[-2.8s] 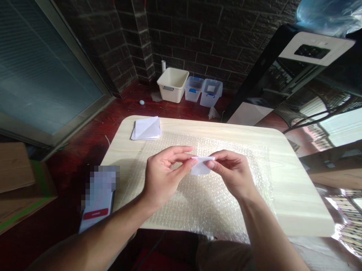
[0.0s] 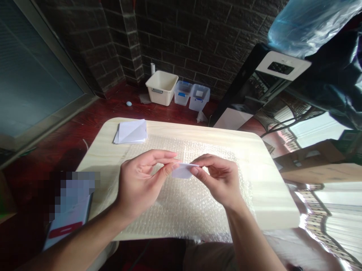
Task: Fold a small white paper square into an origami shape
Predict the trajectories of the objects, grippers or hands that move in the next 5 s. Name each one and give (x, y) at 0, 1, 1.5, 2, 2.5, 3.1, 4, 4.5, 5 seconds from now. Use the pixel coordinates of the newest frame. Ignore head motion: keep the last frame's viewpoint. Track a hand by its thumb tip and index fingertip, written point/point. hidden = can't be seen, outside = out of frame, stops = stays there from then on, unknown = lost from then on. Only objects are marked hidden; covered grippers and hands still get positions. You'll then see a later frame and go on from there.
small white folded paper square: (182, 171) (185, 175) (186, 182) (183, 177) (184, 176) (187, 171) (180, 162) (187, 174) (183, 163)
left hand: (178, 163)/(175, 156) (180, 167)/(179, 158) (182, 169)/(183, 163) (180, 165)/(175, 166) (180, 165)/(174, 167) (182, 165)/(174, 160) (175, 158)/(164, 156) (180, 166)/(174, 163) (176, 160)/(165, 159)
right hand: (191, 170)/(192, 168) (191, 169)/(191, 172) (186, 170)/(187, 174) (186, 165)/(185, 174) (186, 164)/(184, 172) (190, 161)/(186, 167) (187, 163)/(185, 175) (188, 160)/(184, 169) (176, 174)/(176, 177)

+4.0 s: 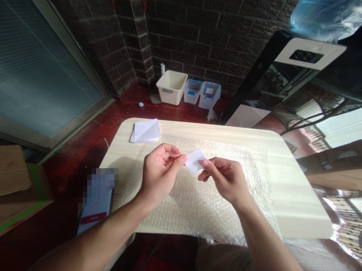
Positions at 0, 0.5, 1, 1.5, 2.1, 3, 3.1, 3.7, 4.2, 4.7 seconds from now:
small white folded paper square: (195, 161) (202, 173) (198, 162) (198, 162) (199, 169) (199, 164) (199, 164) (201, 172) (198, 164) (193, 162)
left hand: (190, 156)/(179, 154) (195, 165)/(189, 161) (191, 158)/(180, 158) (190, 157)/(179, 157) (195, 161)/(185, 157) (195, 165)/(194, 169) (195, 166)/(195, 170) (197, 171)/(197, 174) (192, 158)/(195, 166) (188, 155)/(190, 159)
right hand: (202, 162)/(200, 174) (204, 159)/(199, 168) (192, 173)/(191, 175) (193, 169)/(190, 174) (199, 164)/(196, 168) (203, 162)/(199, 154) (203, 162)/(198, 154) (200, 170)/(201, 167) (200, 169)/(193, 169) (201, 174)/(193, 169)

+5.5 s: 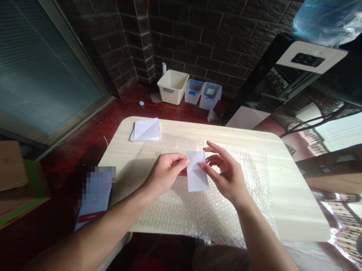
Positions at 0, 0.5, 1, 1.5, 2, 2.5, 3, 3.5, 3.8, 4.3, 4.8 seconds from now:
small white folded paper square: (197, 171) (197, 174) (197, 174) (197, 175) (196, 179) (192, 177) (194, 162) (192, 184) (189, 184) (186, 182) (183, 199)
left hand: (193, 160)/(193, 166) (196, 162)/(195, 171) (193, 163)/(193, 170) (195, 164)/(196, 170) (198, 168)/(197, 175) (192, 159)/(191, 166) (182, 150)/(181, 155) (191, 182)/(190, 168) (187, 179)/(186, 174) (185, 180)/(185, 173) (187, 193)/(187, 185)
right hand: (203, 165)/(207, 144) (202, 165)/(197, 154) (203, 165)/(198, 154) (203, 166)/(199, 157) (202, 171)/(205, 167) (216, 163)/(208, 173) (199, 164)/(198, 158) (194, 180)/(197, 185) (187, 178)/(194, 174) (186, 181)/(186, 183) (186, 191)/(190, 200)

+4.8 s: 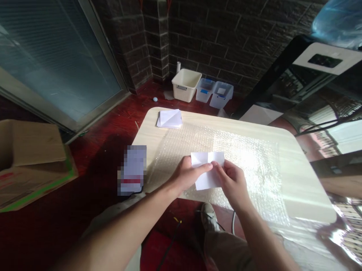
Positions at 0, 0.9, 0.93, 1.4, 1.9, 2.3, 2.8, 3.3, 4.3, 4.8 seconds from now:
small white folded paper square: (208, 170) (211, 181) (211, 180) (213, 163) (211, 159) (211, 156) (210, 151) (207, 150) (211, 159) (210, 158)
left hand: (212, 165)/(209, 163) (213, 172)/(211, 173) (213, 172)/(210, 173) (212, 157)/(210, 157) (212, 152)/(208, 153) (211, 153)/(208, 152) (205, 145)/(205, 147) (203, 146)/(202, 150) (205, 153)/(206, 151) (207, 155)/(205, 156)
right hand: (212, 161)/(214, 172) (223, 179)/(216, 177) (223, 179)/(216, 176) (223, 156)/(218, 158) (225, 152)/(218, 154) (220, 154)/(217, 154) (221, 147)/(219, 153) (218, 147)/(214, 152) (221, 153)/(216, 152) (215, 153)/(214, 155)

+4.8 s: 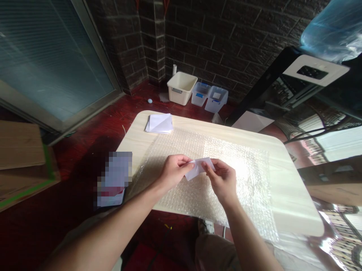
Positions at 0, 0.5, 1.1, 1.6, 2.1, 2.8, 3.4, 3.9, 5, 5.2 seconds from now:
small white folded paper square: (199, 168) (197, 170) (197, 170) (198, 172) (202, 175) (201, 165) (203, 171) (204, 171) (201, 165) (201, 163)
left hand: (195, 164)/(194, 165) (198, 165)/(195, 167) (201, 168)/(197, 168) (200, 168)/(200, 170) (202, 171)/(201, 173) (199, 165)/(199, 165) (200, 169)/(200, 168) (201, 168)/(200, 169) (196, 160)/(195, 163) (196, 160)/(196, 162)
right hand: (203, 163)/(203, 165) (199, 167)/(198, 160) (206, 167)/(199, 161) (200, 167)/(199, 167) (203, 163)/(202, 168) (207, 162)/(206, 164) (206, 163)/(205, 165) (207, 163)/(205, 163) (202, 164)/(198, 175) (207, 161)/(199, 169)

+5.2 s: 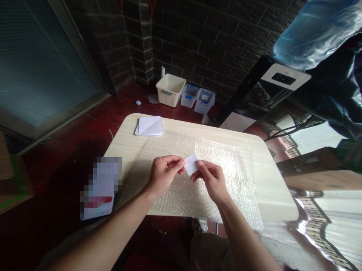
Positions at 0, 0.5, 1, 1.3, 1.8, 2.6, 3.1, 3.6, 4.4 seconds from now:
small white folded paper square: (192, 164) (194, 172) (191, 161) (190, 161) (190, 163) (192, 175) (190, 170) (190, 177) (192, 177)
left hand: (187, 161)/(187, 164) (193, 166)/(192, 170) (186, 159)/(186, 162) (187, 159)/(186, 160) (189, 162)/(185, 159) (192, 170)/(191, 170) (191, 166)/(188, 168) (185, 159)/(191, 168) (194, 170)/(192, 167)
right hand: (198, 161)/(191, 170) (199, 161)/(193, 164) (191, 166)/(187, 169) (188, 169)/(188, 170) (186, 172)/(190, 157) (193, 165)/(194, 174) (194, 166)/(189, 168) (197, 174)/(190, 168) (195, 167)/(192, 168)

